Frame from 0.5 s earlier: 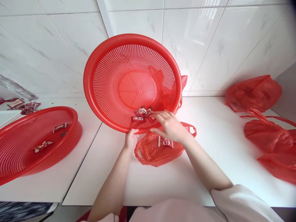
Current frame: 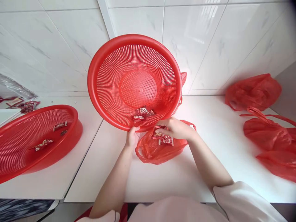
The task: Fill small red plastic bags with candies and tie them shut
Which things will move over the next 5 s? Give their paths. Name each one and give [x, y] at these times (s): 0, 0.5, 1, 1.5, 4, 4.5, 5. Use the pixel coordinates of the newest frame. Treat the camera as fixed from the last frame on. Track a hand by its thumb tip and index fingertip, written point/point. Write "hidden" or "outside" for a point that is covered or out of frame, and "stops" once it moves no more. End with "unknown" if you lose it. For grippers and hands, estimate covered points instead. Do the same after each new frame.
red plastic colander basket: [135, 83] [145, 81] [146, 83] [143, 84] [51, 166] outside [8, 178]
dark red wrapped candy: [138, 117] [138, 117] [150, 127] hidden hidden hidden hidden
left hand: [140, 127]/[143, 123] [145, 129]/[148, 123] [146, 130]/[150, 124] [146, 129]/[151, 125] unknown
right hand: [157, 131]/[156, 133] [154, 124]/[151, 119] [152, 130]/[147, 125] [161, 125]/[160, 121] [156, 141]/[154, 131] [93, 184]/[86, 168] [68, 169]/[69, 156]

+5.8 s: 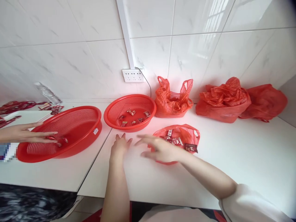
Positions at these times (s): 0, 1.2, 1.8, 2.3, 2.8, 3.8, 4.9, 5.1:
small red plastic bag: [178, 142] [168, 138] [162, 132] [165, 125] [173, 137] [173, 126] [169, 140] [175, 139]
left hand: [132, 137]/[126, 136] [174, 121]/[176, 126] [163, 114]/[168, 114] [155, 118]/[164, 116] [160, 118]/[160, 119] [155, 110]/[161, 110] [154, 118]/[152, 120] [150, 112]/[149, 115]
right hand: [143, 156]/[136, 147] [173, 122]/[168, 118] [177, 130]/[174, 129] [168, 114]/[163, 108] [170, 126]/[166, 118] [187, 106]/[187, 110] [161, 143]/[158, 130] [185, 136]/[177, 136]

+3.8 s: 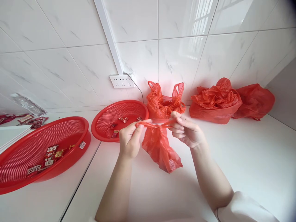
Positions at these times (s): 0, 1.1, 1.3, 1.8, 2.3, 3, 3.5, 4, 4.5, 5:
small red plastic bag: [161, 148] [160, 154] [168, 151] [255, 146] [274, 146] stops
small red plastic bag: hidden hidden hidden hidden hidden hidden hidden hidden [176, 122] [177, 103]
red bag stuffed with plastic bags: [166, 105] [166, 105] [166, 105] [166, 105] [166, 105] [167, 110] [168, 123] [169, 128] [169, 133] [173, 104]
left hand: [143, 124]/[150, 122] [144, 130]/[143, 132] [140, 124]/[139, 127] [138, 121]/[137, 123] [142, 122]/[141, 125] [146, 127]/[145, 131] [156, 131]/[159, 126] [163, 138]/[164, 128] [158, 133]/[154, 124] [156, 126]/[153, 118]
right hand: [177, 117]/[178, 121] [155, 156]/[151, 140] [180, 145]/[172, 145] [262, 134]/[254, 128] [176, 109]/[173, 107] [162, 108]/[163, 109] [154, 116]/[158, 118] [157, 121]/[158, 123] [164, 124]/[163, 128] [196, 96]/[185, 97]

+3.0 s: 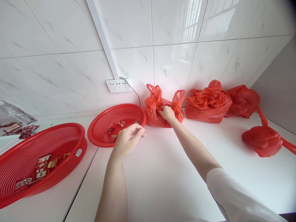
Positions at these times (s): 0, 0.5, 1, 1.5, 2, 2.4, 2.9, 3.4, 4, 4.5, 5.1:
small red plastic bag: hidden hidden hidden [173, 124] [174, 105] [160, 130] [154, 115] [159, 129] [162, 133] [164, 143] [172, 153]
red bag stuffed with plastic bags: [164, 112] [165, 125] [167, 130] [167, 135] [173, 108] stops
left hand: [144, 129]/[144, 133] [155, 132]/[157, 128] [162, 140]/[162, 130] [156, 135]/[152, 127] [155, 128]/[151, 121] [153, 130]/[154, 127] [150, 132]/[148, 114] [146, 122]/[133, 107] [152, 137]/[151, 112] [149, 139]/[158, 131] [170, 151]/[167, 150]
right hand: [159, 110]/[160, 112] [152, 118]/[156, 120] [155, 124]/[156, 125] [162, 125]/[161, 130] [191, 98]/[181, 99] [164, 146]/[158, 136] [167, 123]/[163, 123] [169, 132]/[167, 122] [169, 140]/[167, 123] [171, 141]/[167, 145] [178, 167]/[173, 163]

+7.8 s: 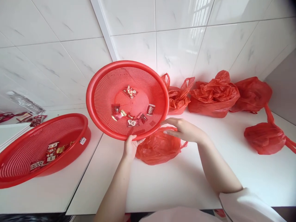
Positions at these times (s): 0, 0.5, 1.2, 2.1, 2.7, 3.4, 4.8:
red plastic colander basket: [128, 101] [157, 104] [155, 104] [128, 101] [141, 103] [148, 102] [130, 100]
dark brown wrapped candy: [151, 110] [151, 110] [151, 110] [151, 110] [157, 133] [154, 149] hidden
left hand: [136, 134]/[136, 133] [149, 141]/[150, 137] [146, 139]/[147, 137] [137, 134]/[136, 132] [139, 135]/[139, 132] [143, 138]/[143, 135] [137, 135]/[135, 129]
right hand: [166, 131]/[159, 126] [165, 127]/[162, 122] [164, 122]/[164, 120] [158, 124]/[162, 129] [161, 134]/[155, 131] [153, 136]/[148, 125] [160, 132]/[157, 133]

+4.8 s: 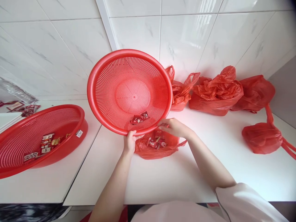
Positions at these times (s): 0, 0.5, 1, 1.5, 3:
red plastic colander basket: [130, 93] [163, 94] [141, 91] [121, 90] [118, 88]
left hand: [136, 130]/[134, 124] [151, 136]/[150, 128] [141, 132]/[140, 127] [133, 130]/[130, 124] [130, 128]/[126, 121]
right hand: [160, 128]/[157, 129] [152, 131]/[151, 123] [157, 124]/[154, 125] [159, 122]/[160, 124] [159, 137]/[146, 126]

